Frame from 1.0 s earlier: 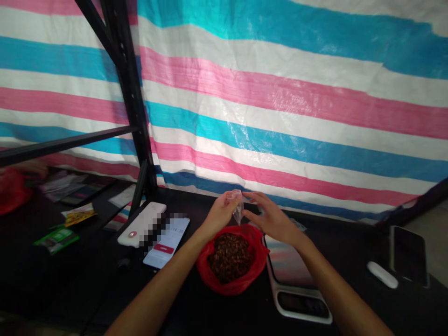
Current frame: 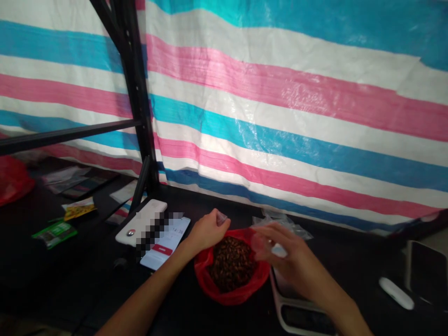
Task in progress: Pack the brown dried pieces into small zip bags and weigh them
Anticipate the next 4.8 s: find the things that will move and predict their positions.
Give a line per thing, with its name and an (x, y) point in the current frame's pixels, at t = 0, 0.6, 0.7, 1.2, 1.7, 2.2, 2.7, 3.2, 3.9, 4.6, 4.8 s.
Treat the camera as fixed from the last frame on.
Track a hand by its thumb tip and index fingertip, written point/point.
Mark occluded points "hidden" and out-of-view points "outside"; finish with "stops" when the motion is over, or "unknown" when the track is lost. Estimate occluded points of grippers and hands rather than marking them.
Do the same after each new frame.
small clear zip bag: (221, 219) (224, 224) (225, 227) (222, 221) (221, 217) (216, 220) (217, 210) (231, 226) (232, 231) (209, 235) (209, 263)
small clear scoop cup: (260, 244) (241, 250) (247, 253) (233, 248) (231, 247) (232, 245) (235, 241) (246, 224) (241, 230) (242, 248) (241, 258)
left hand: (229, 219)/(223, 222) (231, 232)/(227, 227) (226, 240)/(226, 232) (221, 230)/(225, 227) (222, 227)/(225, 223) (218, 226)/(216, 227) (228, 215)/(222, 215) (240, 233)/(238, 225) (243, 238)/(241, 230) (223, 233)/(213, 235) (210, 263)/(208, 265)
right hand: (257, 248)/(252, 233) (252, 263)/(235, 253) (259, 263)/(237, 253) (240, 254)/(227, 246) (237, 255)/(224, 241) (236, 254)/(226, 241) (236, 248)/(230, 237) (248, 231)/(244, 218) (248, 236)/(235, 229) (248, 248)/(235, 241) (250, 261)/(236, 259)

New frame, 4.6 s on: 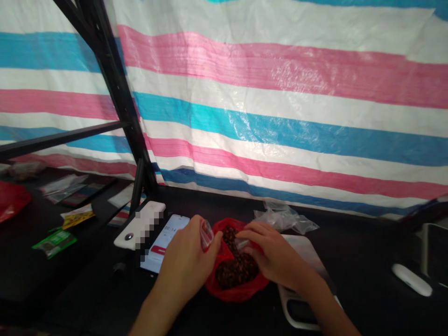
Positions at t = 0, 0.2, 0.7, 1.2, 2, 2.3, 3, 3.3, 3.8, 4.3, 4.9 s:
small clear zip bag: (206, 234) (210, 262) (190, 265) (198, 270) (181, 269) (220, 219) (227, 234) (227, 235) (217, 228) (214, 220) (216, 223)
small clear scoop cup: (242, 245) (242, 255) (251, 238) (234, 255) (237, 246) (245, 225) (234, 228) (237, 230) (237, 238) (246, 240) (237, 241)
red plastic bag of brown dried pieces: (237, 262) (234, 261) (234, 260) (233, 262) (230, 257) stops
left hand: (220, 231)/(211, 234) (211, 263)/(209, 264) (202, 256)/(196, 258) (215, 262)/(207, 263) (202, 256)/(186, 252) (226, 225)/(227, 225) (239, 236)/(235, 229) (242, 237)/(238, 231) (222, 232)/(218, 230) (219, 220)/(217, 223) (225, 226)/(222, 226)
right hand: (248, 244)/(234, 238) (251, 258)/(237, 256) (263, 244)/(243, 233) (239, 262)/(228, 252) (241, 254)/(229, 242) (250, 232)/(241, 220) (246, 235)/(233, 225) (243, 235)/(236, 220) (246, 241)/(231, 234) (257, 249)/(238, 234) (242, 248)/(230, 237)

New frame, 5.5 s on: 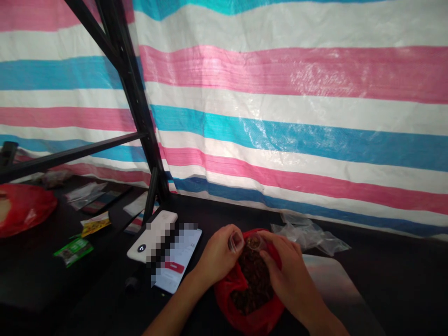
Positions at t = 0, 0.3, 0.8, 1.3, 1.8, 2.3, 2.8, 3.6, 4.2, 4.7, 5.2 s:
small clear zip bag: (236, 242) (240, 249) (241, 249) (227, 235) (230, 239) (233, 240) (233, 239) (234, 240) (235, 241) (233, 237) (240, 246)
small clear scoop cup: (255, 244) (248, 247) (248, 247) (257, 245) (267, 236) (264, 251) (259, 257) (260, 257) (255, 260) (254, 248) (254, 245)
left hand: (241, 241)/(242, 244) (248, 254)/(250, 244) (250, 254)/(251, 249) (236, 229)/(232, 234) (233, 244)/(233, 240) (233, 246)/(235, 243) (237, 245)/(238, 241) (241, 244)/(240, 244) (243, 247)/(243, 244) (243, 238)/(240, 235) (246, 254)/(248, 245)
right hand: (264, 249)/(255, 236) (258, 255)/(245, 239) (264, 256)/(245, 237) (273, 254)/(252, 235) (283, 253)/(261, 229) (278, 261)/(258, 246) (266, 258)/(251, 247) (268, 263)/(254, 254) (262, 267)/(250, 256) (263, 256)/(254, 244) (258, 252)/(249, 241)

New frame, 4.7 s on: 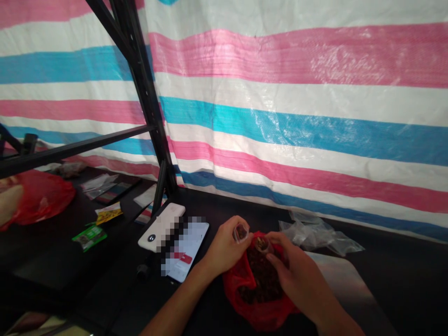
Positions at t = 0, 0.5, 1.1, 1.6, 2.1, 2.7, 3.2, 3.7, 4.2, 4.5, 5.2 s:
small clear zip bag: (241, 233) (248, 242) (248, 242) (249, 243) (235, 227) (237, 231) (283, 241) (348, 297) (353, 302) (353, 302) (351, 292)
small clear scoop cup: (262, 245) (263, 242) (264, 242) (265, 243) (268, 257) (269, 254) stops
left hand: (252, 234)/(248, 232) (255, 250)/(256, 242) (255, 249)/(256, 244) (258, 250)/(256, 244) (244, 229)/(240, 220) (247, 231)/(241, 219) (265, 259)/(257, 214) (257, 243)/(259, 223) (238, 235)/(253, 221) (246, 229)/(250, 217) (241, 224)/(249, 223)
right hand: (272, 253)/(263, 241) (268, 249)/(258, 238) (268, 250)/(260, 237) (268, 250)/(260, 239) (275, 259)/(263, 253) (268, 255)/(261, 242) (306, 236)/(304, 234) (355, 260)/(345, 250) (394, 262)/(381, 260) (387, 265)/(373, 264) (339, 291)/(336, 269)

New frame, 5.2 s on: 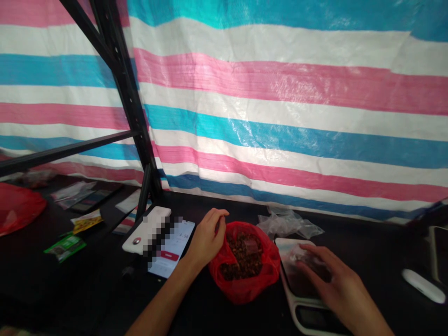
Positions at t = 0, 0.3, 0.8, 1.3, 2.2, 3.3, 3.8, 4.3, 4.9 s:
small clear zip bag: (308, 261) (266, 246) (247, 249) (284, 237) (306, 259) (306, 259) (306, 259) (307, 256) (265, 225)
left hand: (222, 218)/(230, 216) (221, 218)/(230, 216) (220, 217)/(228, 214) (221, 219)/(230, 216) (225, 221)/(233, 221) (225, 245)/(233, 250) (213, 216)/(218, 221) (206, 207)/(216, 212) (228, 224)/(230, 218)
right hand: (300, 262)/(298, 246) (265, 251)/(256, 236) (251, 249)/(237, 238) (280, 241)/(279, 226) (332, 244)/(328, 242) (331, 246)/(326, 242) (323, 249)/(318, 248) (301, 261)/(300, 242) (266, 229)/(266, 206)

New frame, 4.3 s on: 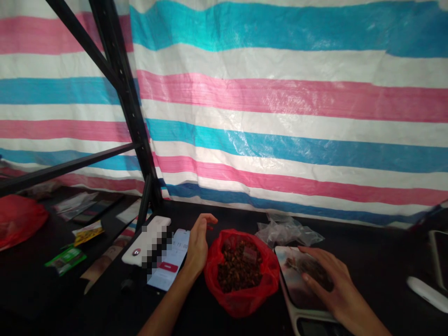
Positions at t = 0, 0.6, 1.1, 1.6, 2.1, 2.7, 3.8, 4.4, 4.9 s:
small clear zip bag: (308, 267) (262, 235) (217, 226) (196, 243) (204, 291) (239, 222) (245, 243) (247, 244) (250, 245)
small clear scoop cup: (250, 254) (250, 254) (250, 255) (249, 256) (243, 261) (263, 235) hidden hidden hidden
left hand: (204, 218)/(215, 223) (226, 235)/(228, 229) (221, 223)/(225, 221) (209, 239)/(205, 235) (212, 283)/(210, 280) (240, 229)/(241, 208) (241, 229)/(245, 234) (243, 230)/(247, 234) (247, 233)/(249, 240)
right hand: (302, 272)/(300, 252) (263, 240)/(263, 216) (248, 255)/(240, 251) (257, 258)/(241, 251) (251, 267)/(234, 256) (255, 237)/(250, 224) (252, 234)/(253, 221) (254, 234)/(257, 228) (253, 233)/(258, 221)

